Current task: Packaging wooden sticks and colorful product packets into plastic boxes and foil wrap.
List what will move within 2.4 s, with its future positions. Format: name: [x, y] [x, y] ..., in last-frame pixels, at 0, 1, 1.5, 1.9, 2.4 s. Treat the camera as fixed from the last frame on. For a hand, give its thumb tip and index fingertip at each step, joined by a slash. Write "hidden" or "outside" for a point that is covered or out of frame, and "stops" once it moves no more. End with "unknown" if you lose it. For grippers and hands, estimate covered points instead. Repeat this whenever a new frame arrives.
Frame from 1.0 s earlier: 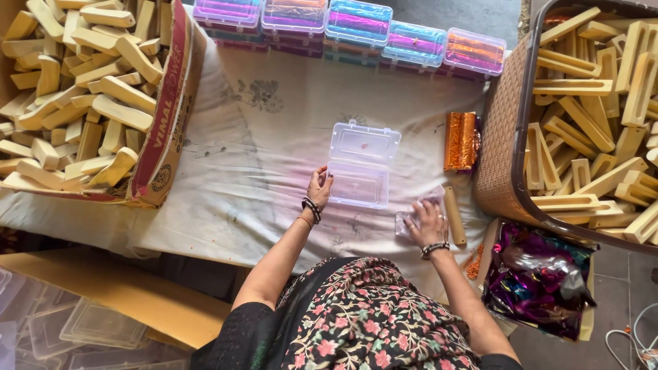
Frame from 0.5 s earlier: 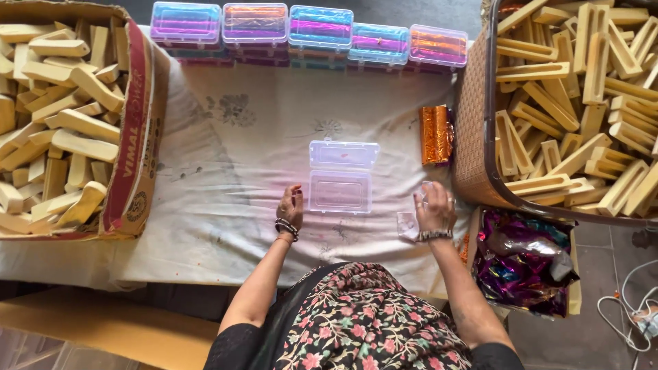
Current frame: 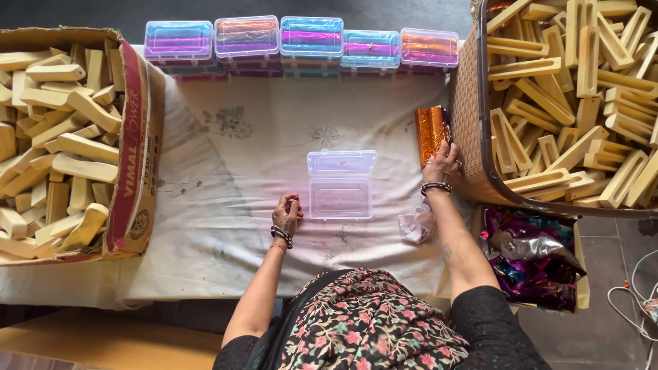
orange foil-wrapped packet: [438, 131] [416, 164] [353, 199] [338, 191] [341, 194]
left hand: [297, 198]/[298, 195] [300, 195]/[297, 188] [336, 203]/[338, 185] [323, 191]/[321, 182] [325, 202]/[321, 187]
right hand: [432, 156]/[445, 140] [439, 184]/[433, 175] [389, 196]/[374, 194] [370, 187]/[362, 181] [365, 202]/[361, 186]

